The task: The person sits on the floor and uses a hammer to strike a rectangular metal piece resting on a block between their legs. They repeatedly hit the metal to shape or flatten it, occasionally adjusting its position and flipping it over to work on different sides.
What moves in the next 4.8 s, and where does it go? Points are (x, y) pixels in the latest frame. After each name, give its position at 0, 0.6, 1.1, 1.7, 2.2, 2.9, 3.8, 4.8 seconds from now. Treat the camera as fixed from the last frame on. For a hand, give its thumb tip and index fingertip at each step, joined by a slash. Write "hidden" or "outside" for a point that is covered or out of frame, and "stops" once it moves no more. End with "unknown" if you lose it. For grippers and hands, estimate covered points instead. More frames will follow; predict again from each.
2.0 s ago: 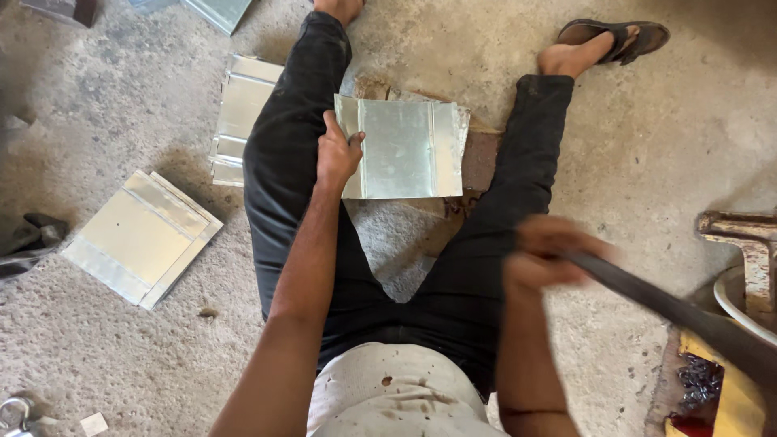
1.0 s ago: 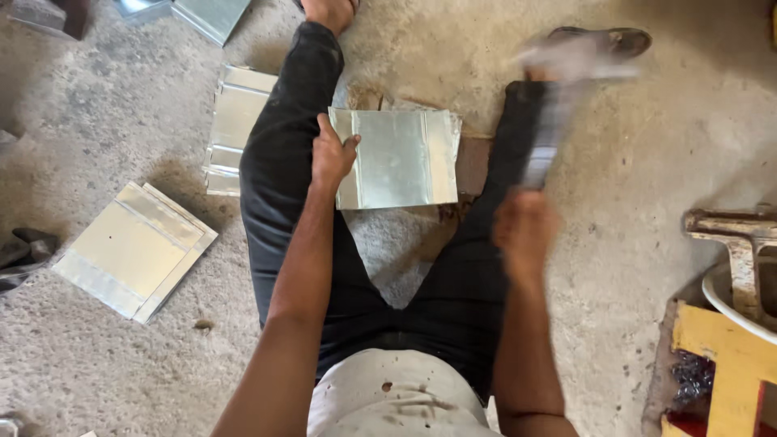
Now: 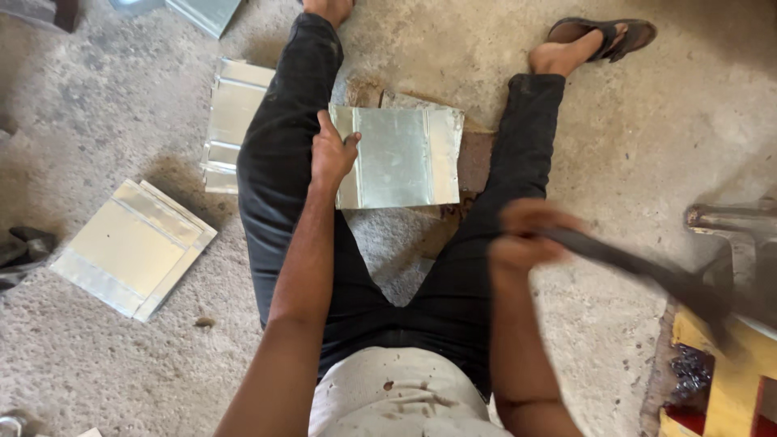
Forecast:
ball-peen hammer: (649, 273) (693, 268) (631, 127) (530, 120) (447, 152) (445, 157) (474, 190) (432, 195)
creased rectangular metal sheet: (395, 157) (397, 163) (398, 163) (395, 166) (394, 165) (389, 175) (376, 132) (388, 115)
left hand: (358, 137)/(330, 122) (359, 142)/(331, 128) (362, 142)/(334, 127) (358, 147)/(329, 129) (361, 142)/(333, 127) (352, 146)/(321, 128) (401, 181)/(397, 155) (365, 126)/(346, 119)
right hand: (546, 245)/(541, 225) (596, 248)/(573, 220) (577, 207)/(545, 207) (526, 194)/(505, 206) (456, 185)/(453, 193) (461, 189)/(450, 207) (476, 209)/(460, 225) (434, 213)/(422, 221)

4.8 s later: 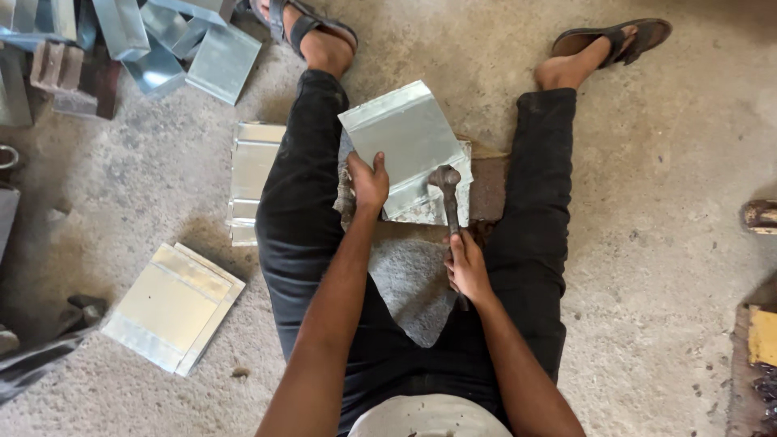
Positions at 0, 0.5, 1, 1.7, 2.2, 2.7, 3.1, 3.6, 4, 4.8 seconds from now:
ball-peen hammer: (452, 218) (452, 219) (595, 293) (417, 205) (485, 218) (599, 285) (629, 207) (565, 162) (454, 192) (564, 146)
creased rectangular metal sheet: (403, 143) (414, 141) (418, 146) (420, 137) (417, 146) (411, 146) (410, 146) (400, 145) (389, 152) (396, 152)
left hand: (381, 157)/(363, 152) (385, 122)/(359, 116) (385, 129)/(365, 120) (384, 124)/(365, 115) (382, 134)/(368, 127) (378, 133)/(363, 128) (375, 135)/(358, 126) (366, 138)/(345, 129) (355, 146)/(341, 143) (359, 148)/(342, 143)
right hand: (455, 236)/(444, 245) (458, 237)/(450, 256) (476, 257)/(466, 257) (436, 238)/(437, 249) (477, 263)/(471, 256) (524, 277)/(504, 261) (567, 268)/(535, 256) (563, 239)/(530, 243) (480, 221)/(475, 232) (549, 208)/(523, 219)

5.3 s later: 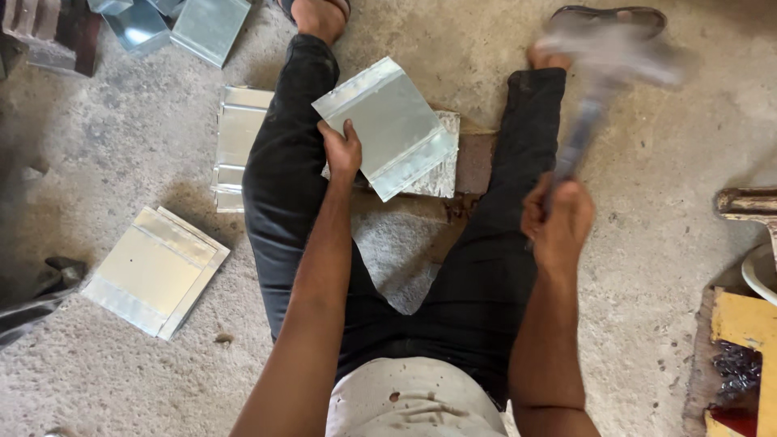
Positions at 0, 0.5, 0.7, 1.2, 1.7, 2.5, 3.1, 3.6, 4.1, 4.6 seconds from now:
ball-peen hammer: (588, 119) (516, 117) (628, 169) (631, 148) (597, 124) (489, 137) (529, 130) (480, 152) (468, 156) (447, 177)
creased rectangular metal sheet: (385, 127) (387, 119) (389, 123) (387, 127) (387, 124) (390, 123) (395, 126) (398, 122) stops
left hand: (349, 123)/(335, 120) (350, 112)/(334, 107) (353, 116)/(338, 113) (351, 121)/(338, 120) (352, 120)/(338, 117) (362, 115)/(336, 110) (366, 117)/(340, 108) (367, 112)/(344, 105) stops
right hand: (564, 190)/(533, 197) (520, 180)/(507, 199) (541, 212)/(521, 207) (547, 212)/(524, 213) (544, 200)/(524, 203) (500, 182)/(490, 197) (516, 202)/(501, 213) (484, 215)/(475, 224) (477, 217)/(464, 218) (461, 229)/(450, 229)

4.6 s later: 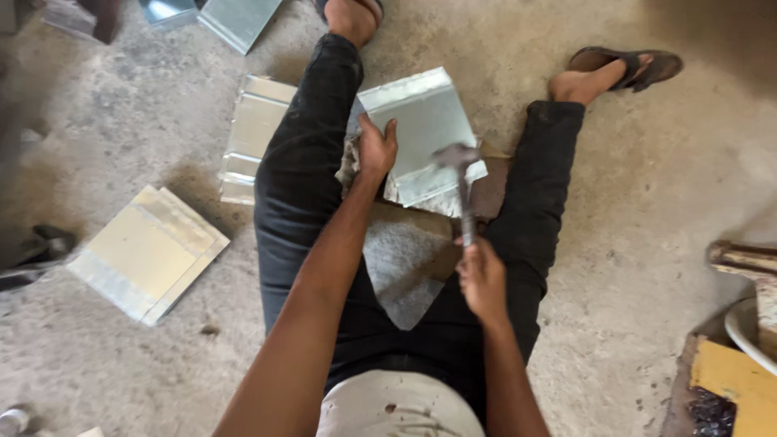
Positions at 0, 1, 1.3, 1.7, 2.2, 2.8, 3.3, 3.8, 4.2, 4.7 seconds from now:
ball-peen hammer: (464, 197) (496, 214) (495, 214) (497, 211) (497, 231) (512, 248) (470, 250) (669, 413) (640, 258) (504, 233)
creased rectangular metal sheet: (422, 135) (454, 165) (390, 198) (397, 183) (401, 191) (408, 158) (413, 155) (413, 155) (411, 158) (413, 161)
left hand: (393, 123)/(372, 112) (425, 149)/(429, 127) (432, 140)/(422, 110) (423, 152)/(416, 127) (427, 172)/(418, 140) (424, 150)/(428, 126) (427, 147)/(429, 119) (427, 147)/(428, 118) (420, 153)/(428, 119) (422, 151)/(426, 116)
right hand: (471, 250)/(458, 247) (486, 221)/(476, 231) (491, 225)/(476, 236) (495, 221)/(477, 231) (489, 235)/(479, 248) (485, 283)/(472, 285) (477, 268)/(456, 286) (570, 351)/(544, 323) (597, 327)/(550, 317) (507, 276)/(482, 287)

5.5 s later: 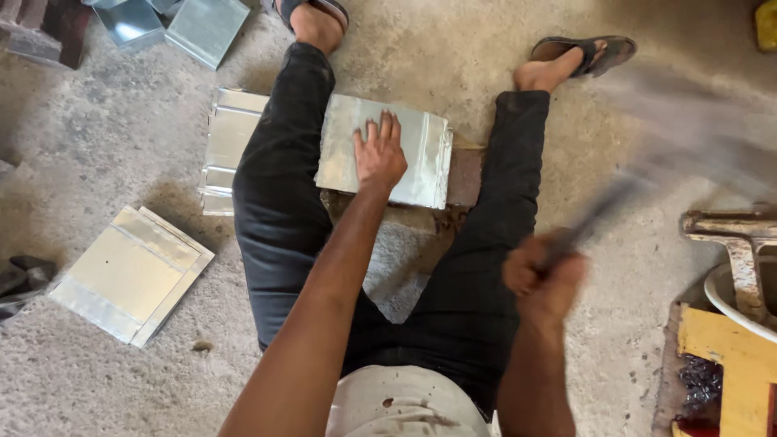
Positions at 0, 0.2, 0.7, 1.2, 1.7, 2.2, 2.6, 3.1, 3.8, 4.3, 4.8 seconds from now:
ball-peen hammer: (631, 188) (673, 325) (674, 248) (519, 150) (446, 185) (541, 213) (681, 177) (475, 150) (566, 140) (567, 180) (545, 173)
creased rectangular metal sheet: (381, 151) (386, 150) (384, 153) (385, 153) (385, 163) (388, 165) (389, 171) (390, 173) (394, 165) (392, 165) (389, 158)
left hand: (391, 144)/(392, 110) (395, 144)/(396, 115) (396, 140)/(395, 109) (394, 145)/(388, 114) (397, 154)/(390, 122) (397, 154)/(390, 122) (399, 158)/(392, 126) (400, 159)/(392, 127) (402, 153)/(393, 119) stops
right hand: (575, 260)/(532, 259) (582, 300)/(536, 271) (622, 278)/(569, 261) (521, 228)/(495, 242) (464, 229)/(454, 241) (499, 231)/(484, 234) (602, 244)/(555, 232) (487, 196)/(470, 216) (514, 195)/(491, 204) (506, 223)/(488, 232) (494, 224)/(481, 229)

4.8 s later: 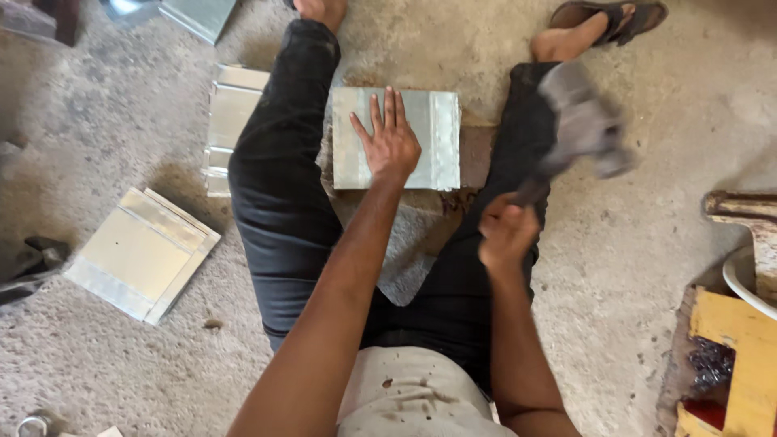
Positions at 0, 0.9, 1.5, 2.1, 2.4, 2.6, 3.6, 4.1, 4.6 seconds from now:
ball-peen hammer: (561, 155) (611, 123) (626, 200) (537, 197) (507, 179) (585, 215) (553, 171) (611, 175) (589, 133)
creased rectangular metal sheet: (396, 138) (394, 124) (390, 122) (391, 112) (387, 115) (387, 114) (382, 120) (382, 125) (385, 133)
left hand: (404, 129)/(395, 94) (400, 116)/(393, 78) (399, 110)/(392, 74) (398, 99)/(389, 64) (409, 103)/(393, 67) (411, 102)/(393, 66) (407, 111)/(391, 76) (408, 113)/(391, 78) (409, 121)/(395, 84)
right hand: (504, 210)/(490, 214) (553, 216)/(526, 224) (540, 251)/(515, 249) (500, 247)/(485, 251) (502, 244)/(485, 253) (524, 259)/(501, 261) (510, 230)/(493, 238) (533, 241)/(515, 234) (545, 215)/(516, 221)

